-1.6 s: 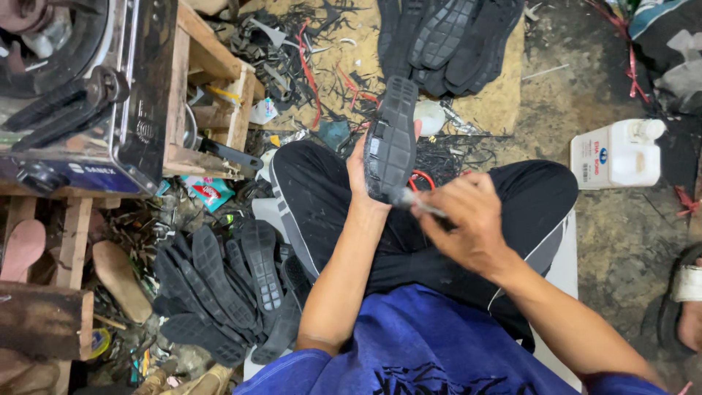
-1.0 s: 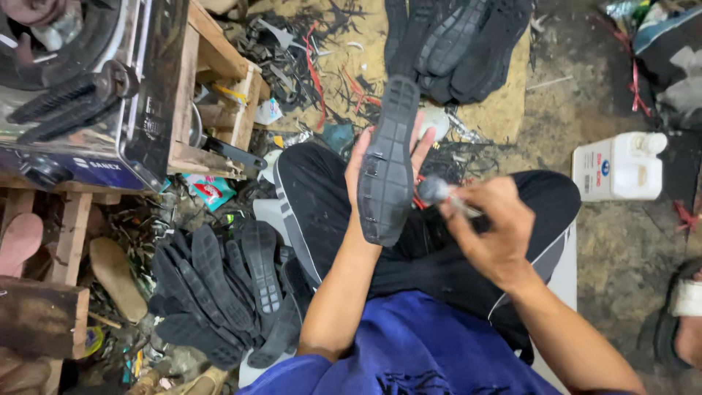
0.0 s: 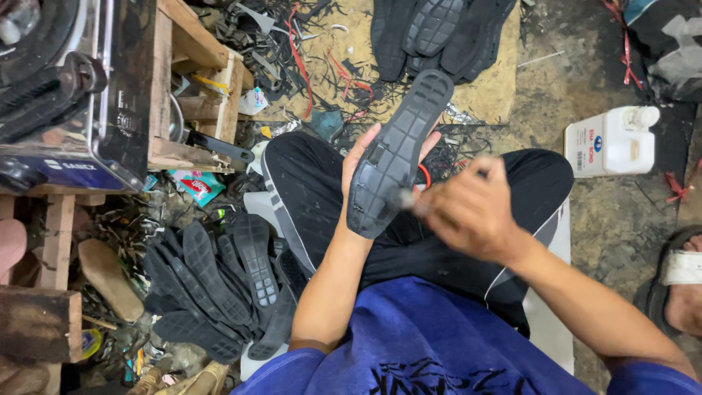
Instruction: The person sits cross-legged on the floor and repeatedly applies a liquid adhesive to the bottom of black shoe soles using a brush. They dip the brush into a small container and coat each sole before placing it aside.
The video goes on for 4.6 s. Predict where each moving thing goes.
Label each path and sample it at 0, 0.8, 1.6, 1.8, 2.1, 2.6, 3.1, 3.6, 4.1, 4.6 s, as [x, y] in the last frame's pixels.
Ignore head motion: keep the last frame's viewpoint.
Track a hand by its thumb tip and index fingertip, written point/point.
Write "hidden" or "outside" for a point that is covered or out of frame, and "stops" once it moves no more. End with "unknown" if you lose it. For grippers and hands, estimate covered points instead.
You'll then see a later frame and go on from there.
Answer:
small adhesive brush: [417, 201] [448, 156] [476, 132] [432, 181] [444, 169] [476, 124] [436, 145] [488, 133] [455, 144] [403, 204]
black shoe sole: [398, 154] [398, 166] [391, 181] [395, 181] [394, 184] [394, 190] [395, 195] [397, 192] [414, 188] [417, 172]
left hand: [372, 127]/[422, 109] [375, 142]/[414, 127] [370, 156]/[405, 121] [376, 160]/[417, 119] [375, 165]/[416, 118] [374, 173]/[413, 123] [385, 174]/[421, 133] [381, 168]/[417, 127] [372, 140]/[436, 126] [362, 139]/[432, 124]
right hand: [425, 199]/[426, 190] [448, 168]/[451, 158] [472, 144]/[478, 133] [447, 182]/[446, 171] [463, 166]/[465, 157] [479, 138]/[486, 126] [446, 149]/[451, 140] [483, 142]/[493, 131] [444, 158]/[454, 149] [413, 206]/[411, 193]

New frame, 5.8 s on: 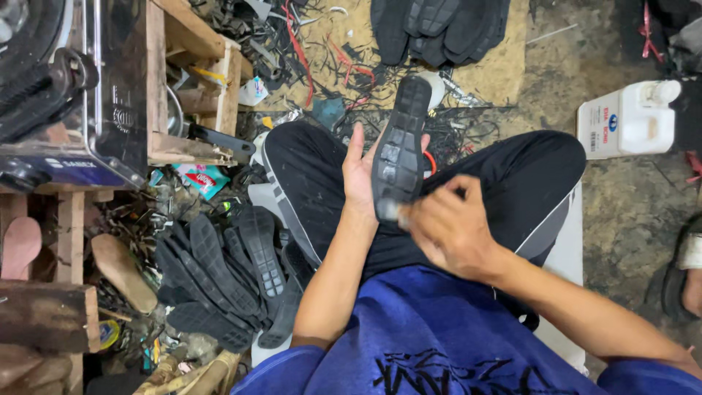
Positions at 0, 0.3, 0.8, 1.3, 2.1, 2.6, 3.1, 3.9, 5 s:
small adhesive brush: [400, 215] [407, 209] [477, 100] [476, 93] [501, 154] [495, 116] [477, 113] [463, 93] [472, 65]
black shoe sole: [400, 149] [404, 152] [410, 163] [404, 173] [426, 10] outside stops
black shoe sole: hidden hidden hidden hidden hidden hidden hidden [228, 198] [380, 132]
left hand: [354, 127]/[406, 117] [356, 125]/[413, 112] [378, 164]/[415, 128] [378, 174]/[419, 138] outside [259, 159]/[244, 143] [288, 201]/[276, 186] [228, 219]/[222, 210] [359, 119]/[379, 83]
right hand: [414, 217]/[406, 206] [420, 210]/[413, 200] [469, 122]/[476, 108] [467, 117]/[475, 102] [499, 156]/[500, 149] [493, 124]/[500, 115] [474, 114]/[479, 109] [461, 96]/[469, 93] [477, 66]/[472, 66]

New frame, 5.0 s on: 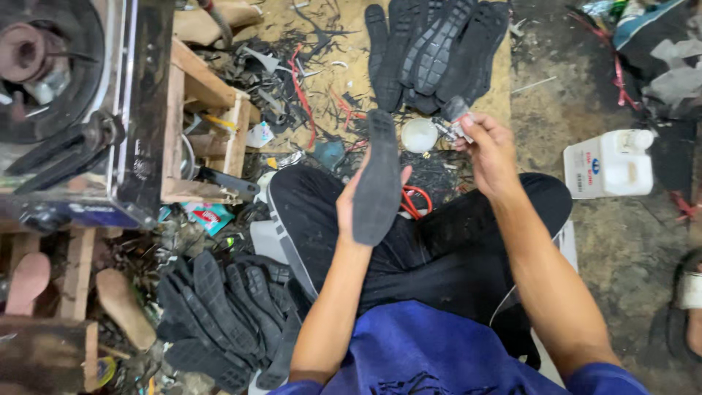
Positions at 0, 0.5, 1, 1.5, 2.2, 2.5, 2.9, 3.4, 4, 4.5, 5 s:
small adhesive brush: [461, 118] [417, 180] [389, 237] [395, 216] [438, 208] [415, 215] [410, 212] [403, 237] [424, 224] [402, 260] [458, 170]
black shoe sole: [377, 180] [403, 173] [396, 163] [392, 166] [366, 164] [374, 163] [379, 167] [383, 176] [394, 200] [386, 207] [387, 220]
left hand: [357, 169]/[375, 136] [387, 164]/[402, 137] [376, 160]/[393, 128] [372, 154]/[383, 128] [342, 153]/[371, 126] [352, 154]/[381, 124] [354, 159]/[373, 121] [358, 169]/[391, 133] [371, 174]/[404, 148] [359, 181]/[398, 160] [359, 189]/[403, 165]
right hand: [465, 120]/[461, 119] [414, 192]/[423, 178] [394, 241]/[395, 229] [397, 229]/[398, 218] [434, 213]/[443, 204] [415, 222]/[424, 218] [414, 225]/[418, 219] [414, 236]/[418, 234] [432, 232]/[434, 231] [416, 254]/[415, 250] [458, 182]/[468, 175]

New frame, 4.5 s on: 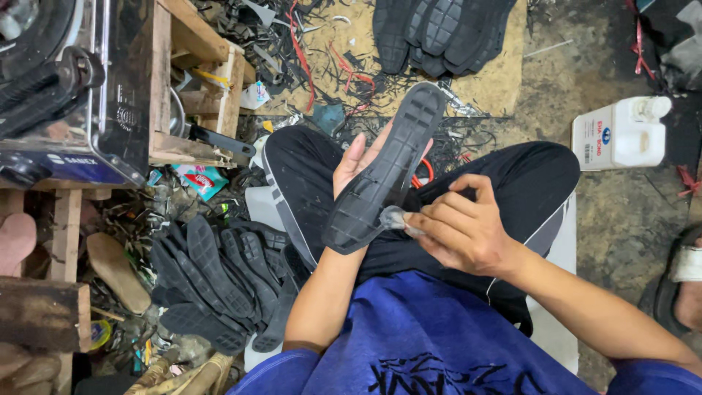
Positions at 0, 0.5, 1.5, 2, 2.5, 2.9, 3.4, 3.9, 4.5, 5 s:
small adhesive brush: [404, 222] [467, 128] [456, 120] [445, 143] [443, 141] [399, 195] [442, 143] [405, 203] [386, 218] [455, 131]
black shoe sole: [387, 169] [388, 181] [395, 191] [395, 193] [398, 188] [406, 176] [401, 178] [397, 164] [390, 164] [396, 185]
left hand: [360, 139]/[402, 119] [361, 146]/[408, 123] [369, 154]/[417, 126] [371, 155]/[420, 126] [354, 146]/[420, 125] [347, 141]/[419, 113] [342, 138]/[415, 115] [343, 127]/[404, 101] [340, 130]/[398, 103] [342, 146]/[412, 124]
right hand: [418, 216]/[417, 210] [466, 141]/[478, 133] [456, 132]/[466, 122] [450, 147]/[457, 137] [438, 153]/[446, 142] [410, 203]/[411, 187] [433, 154]/[443, 143] [410, 213]/[414, 207] [395, 228]/[390, 213] [446, 143]/[452, 135]

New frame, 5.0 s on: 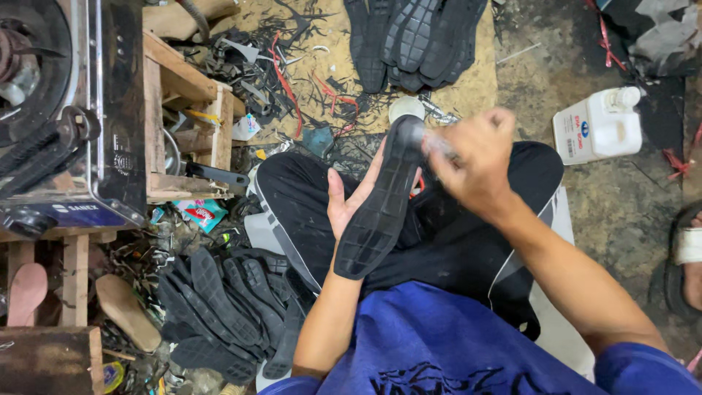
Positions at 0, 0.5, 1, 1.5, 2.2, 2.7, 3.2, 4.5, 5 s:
small adhesive brush: [430, 142] [415, 146] [432, 135] [421, 128] [404, 168] [404, 161] [479, 171] [480, 132] [490, 143]
left hand: [326, 167]/[391, 139] [329, 168]/[393, 141] [321, 173]/[386, 141] [327, 179]/[392, 149] [327, 172]/[389, 148] [328, 170]/[390, 144] [336, 171]/[371, 152] [276, 244]/[278, 227] [324, 253]/[318, 234]
right hand: [423, 154]/[428, 146] [415, 154]/[421, 143] [434, 141]/[439, 126] [420, 138]/[426, 124] [410, 182]/[406, 168] [409, 171]/[407, 160] [475, 177]/[478, 169] [475, 129]/[481, 122] [482, 144]/[497, 130]

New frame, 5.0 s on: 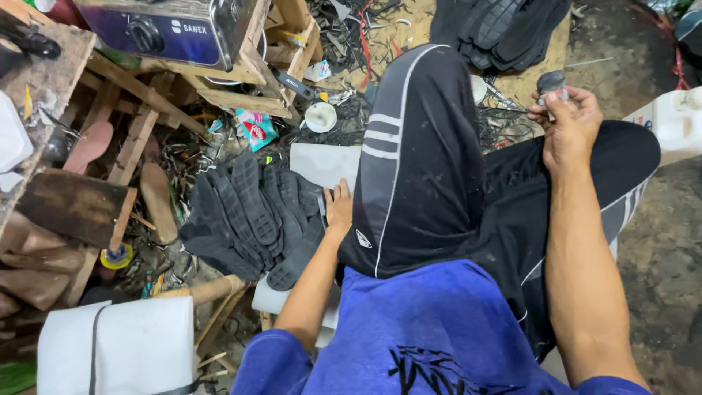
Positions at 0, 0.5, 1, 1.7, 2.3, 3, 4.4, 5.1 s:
small adhesive brush: [554, 92] [545, 95] [523, 100] [482, 85] [500, 64] [455, 70] [495, 65] [447, 90]
black shoe sole: hidden hidden [267, 109] [333, 91] [410, 64] [455, 62] [422, 48] [433, 52]
left hand: [355, 194]/[355, 176] [333, 194]/[333, 184] [237, 92]/[231, 94] [316, 76]/[333, 62] [393, 50]/[410, 34] [440, 56]/[459, 39] [402, 32]/[435, 14] [414, 38]/[439, 17]
right hand: [547, 88]/[564, 83] [542, 95]/[554, 88] [517, 97]/[520, 90] [475, 82]/[482, 81] [493, 62]/[495, 67] [456, 74]/[464, 60] [486, 73]/[500, 61] [449, 97]/[458, 78]

